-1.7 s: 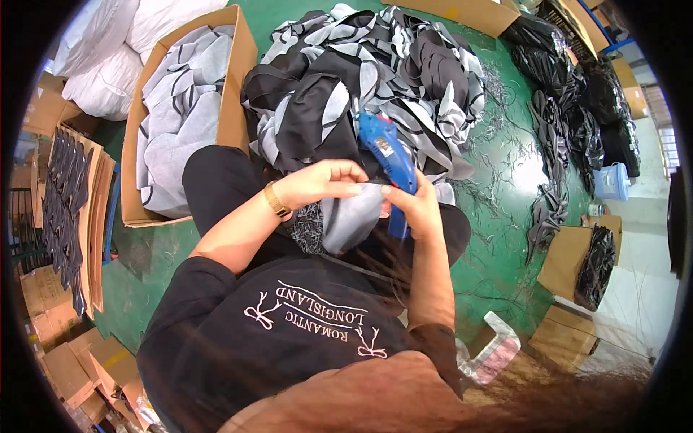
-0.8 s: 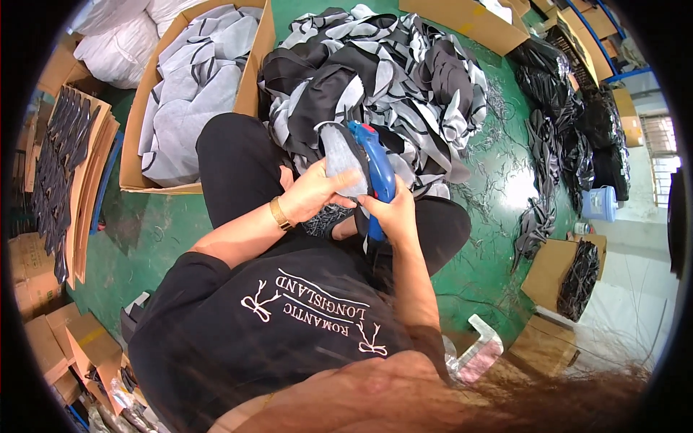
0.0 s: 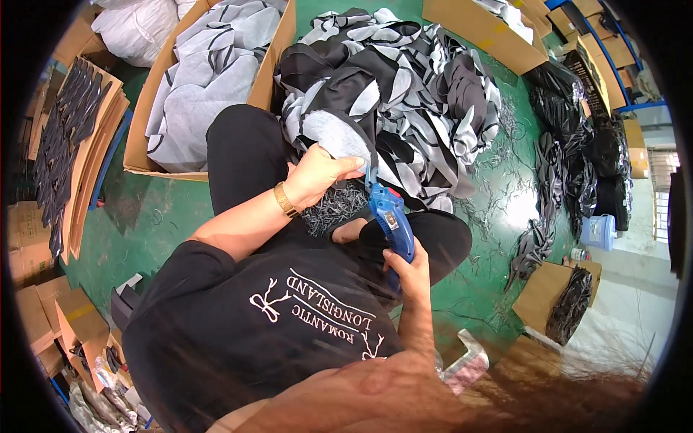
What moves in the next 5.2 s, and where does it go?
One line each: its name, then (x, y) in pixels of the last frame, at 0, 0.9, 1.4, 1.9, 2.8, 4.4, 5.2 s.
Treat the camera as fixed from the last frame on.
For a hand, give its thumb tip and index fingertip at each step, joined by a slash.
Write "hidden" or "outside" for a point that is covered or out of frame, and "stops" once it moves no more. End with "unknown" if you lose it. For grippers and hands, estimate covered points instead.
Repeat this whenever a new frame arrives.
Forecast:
blue electric scissors: (393, 223) (413, 180) (406, 209) (397, 222) (422, 190) (406, 217) (397, 213)
grey and black fabric piece: (342, 141) (354, 157) (348, 146) (345, 139) (362, 167) (362, 193) (353, 164)
left hand: (360, 160)/(364, 150) (370, 180)/(373, 169) (362, 155)/(364, 150) (363, 155)/(363, 153) (369, 193)/(378, 181) (380, 159)/(389, 152) (369, 145)/(372, 127)
right hand: (385, 253)/(391, 240) (392, 209)/(408, 198) (398, 240)/(402, 224) (391, 251)/(393, 236) (408, 222)/(413, 206) (402, 251)/(396, 236) (396, 249)/(387, 234)

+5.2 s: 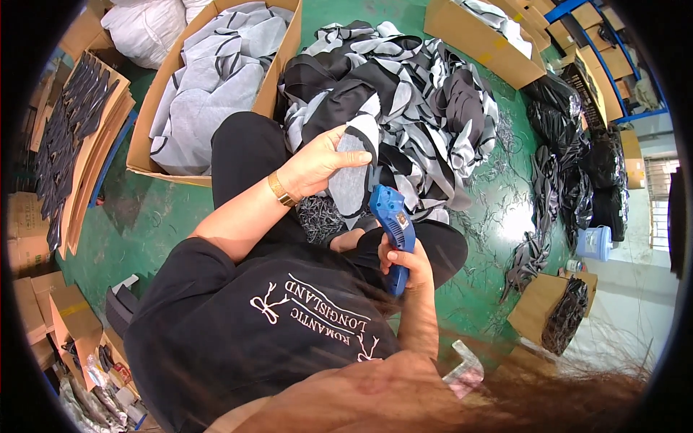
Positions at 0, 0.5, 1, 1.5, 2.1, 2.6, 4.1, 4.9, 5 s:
blue electric scissors: (395, 222) (412, 196) (398, 222) (403, 223) (403, 212) (395, 183) (409, 228) (395, 176) (403, 180)
grey and black fabric piece: (354, 173) (357, 182) (357, 179) (351, 186) (346, 202) (367, 224) (356, 171) (362, 189) (366, 191)
left hand: (370, 155)/(374, 138) (371, 161)/(378, 155) (366, 163)/(369, 155) (362, 180)/(358, 175) (351, 206)/(359, 201) (370, 162)/(388, 166) (363, 189)/(374, 170) (378, 192)/(385, 184) (376, 185)/(383, 181)
right hand: (394, 257)/(385, 243) (403, 231)/(398, 220) (390, 250)/(396, 238) (399, 255)/(401, 240) (397, 248)/(400, 228) (381, 222)/(392, 203) (405, 263)/(407, 245) (381, 209)/(393, 196) (393, 217)/(398, 203)

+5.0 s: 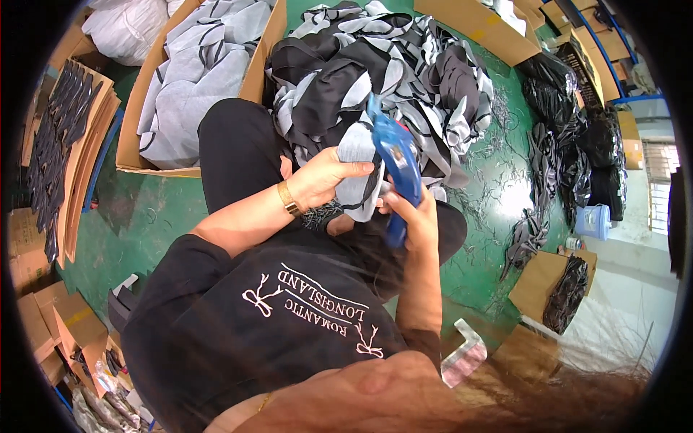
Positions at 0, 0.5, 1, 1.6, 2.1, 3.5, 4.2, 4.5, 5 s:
blue electric scissors: (397, 159) (396, 223) (396, 214) (416, 163) (410, 181) (395, 192) (467, 176) stops
grey and black fabric piece: (360, 171) (359, 175) (363, 154) (369, 163) (356, 176) (345, 177) (199, 68) (191, 78) (191, 78)
left hand: (370, 165)/(377, 160) (365, 158)/(377, 151) (367, 164)/(376, 151) (371, 184)/(383, 176) (355, 153)/(362, 154) (341, 178)/(352, 170) (163, 92)/(165, 74) (108, 295)/(135, 302) (410, 167)/(430, 169)
right hand: (389, 197)/(393, 183) (392, 256)/(387, 242) (392, 250)/(386, 236) (403, 195)/(402, 182) (399, 212)/(401, 199) (393, 228)/(390, 214) (457, 196)/(451, 185) (457, 195)/(450, 182) (457, 194)/(448, 180)

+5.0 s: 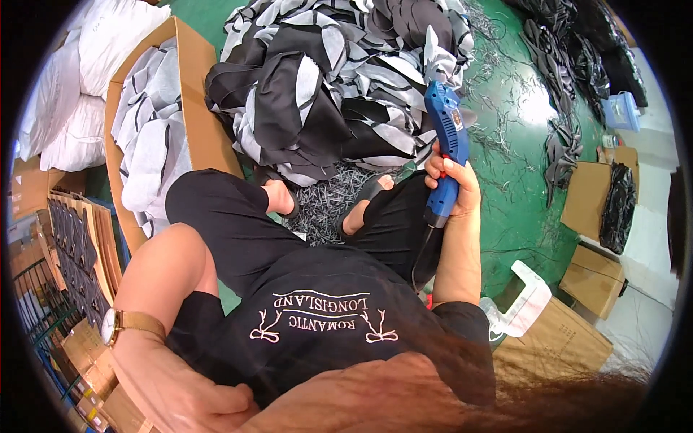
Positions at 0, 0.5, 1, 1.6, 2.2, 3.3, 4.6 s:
blue electric scissors: (449, 130) (437, 118) (441, 124) (373, 137) (370, 171) (370, 201) (369, 207)
grey and black fabric piece: (290, 95) (290, 95) (286, 92) (319, 118) (255, 159) (259, 164) (258, 172)
left hand: (291, 268)/(328, 244) (315, 152)/(336, 129) (316, 105)/(302, 100) (343, 146)/(350, 135) (281, 163)/(288, 151) (295, 179)/(295, 163) (277, 172)/(283, 158)
right hand: (448, 163)/(435, 145) (446, 158)/(430, 142) (446, 160)/(431, 144) (359, 172)/(370, 149) (375, 214)/(375, 191) (376, 238)/(377, 219) (380, 246)/(376, 224)

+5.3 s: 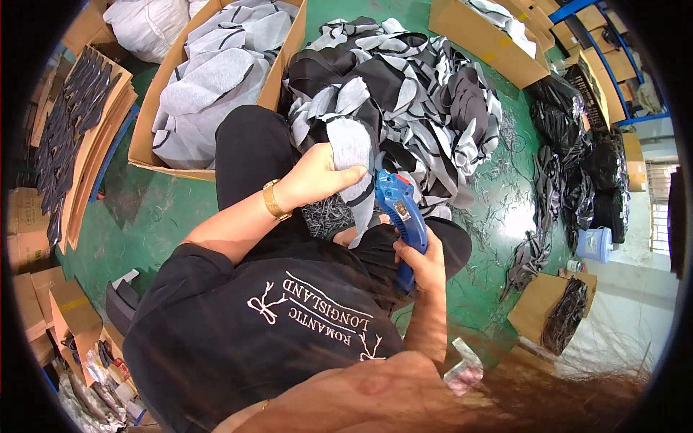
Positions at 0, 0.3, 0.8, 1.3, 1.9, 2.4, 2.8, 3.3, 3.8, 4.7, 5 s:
blue electric scissors: (402, 211) (408, 191) (395, 158) (398, 221) (402, 207) (411, 214) (403, 215) (405, 216) (405, 202) (400, 223) (410, 193)
grey and black fabric piece: (353, 162) (357, 175) (361, 189) (357, 176) (364, 180) (361, 169) (361, 170) (353, 173) (349, 193) (342, 188) (349, 198)
left hand: (364, 171)/(362, 168) (362, 189)/(368, 173) (377, 170)/(383, 162) (369, 160)/(376, 144) (375, 180)/(385, 156) (366, 150)/(372, 150) (368, 161)/(367, 159) (357, 177)/(359, 168) (346, 197)/(360, 192) (351, 193)/(358, 189) (361, 200)/(365, 195)
right hand: (397, 246)/(400, 230) (399, 225)/(401, 209) (385, 196)/(393, 182) (396, 254)/(389, 241) (400, 243)/(389, 231) (402, 245)/(409, 230) (395, 247)/(401, 234) (402, 249)/(405, 233) (399, 242)/(401, 224) (399, 257)/(401, 240) (398, 227)/(403, 211)

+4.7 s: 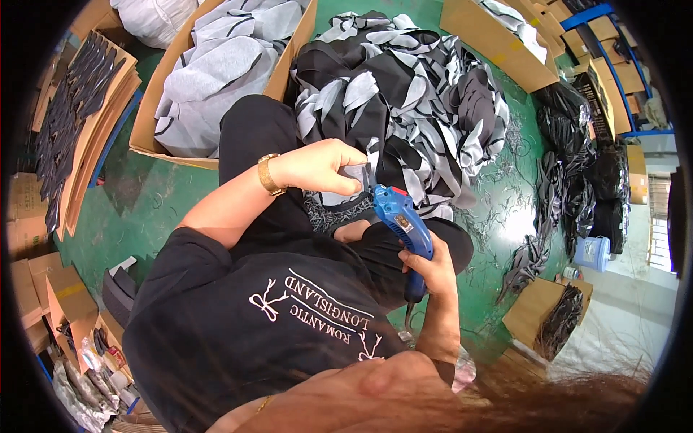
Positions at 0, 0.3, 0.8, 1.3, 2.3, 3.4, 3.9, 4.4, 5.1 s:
blue electric scissors: (404, 222) (416, 192) (386, 180) (331, 211) (412, 172) (404, 216) (409, 215) (419, 205) (416, 205)
grey and black fabric piece: (349, 184) (355, 195) (371, 205) (327, 230) (353, 213) (362, 146) (366, 151) (370, 161) (364, 167)
left hand: (357, 189)/(365, 186) (367, 198)/(371, 192) (357, 153)/(366, 175) (361, 202)/(365, 208) (370, 171)/(382, 188) (377, 159)/(381, 145) (380, 166)/(385, 151) (372, 176)/(383, 166) (370, 163)/(374, 156)
right hand: (402, 256)/(404, 239) (402, 226)/(408, 211) (376, 215)/(393, 193) (339, 240)/(349, 217) (403, 200)/(409, 188) (396, 248)/(401, 233) (399, 248)/(401, 233) (409, 238)/(410, 223) (407, 236)/(411, 221)

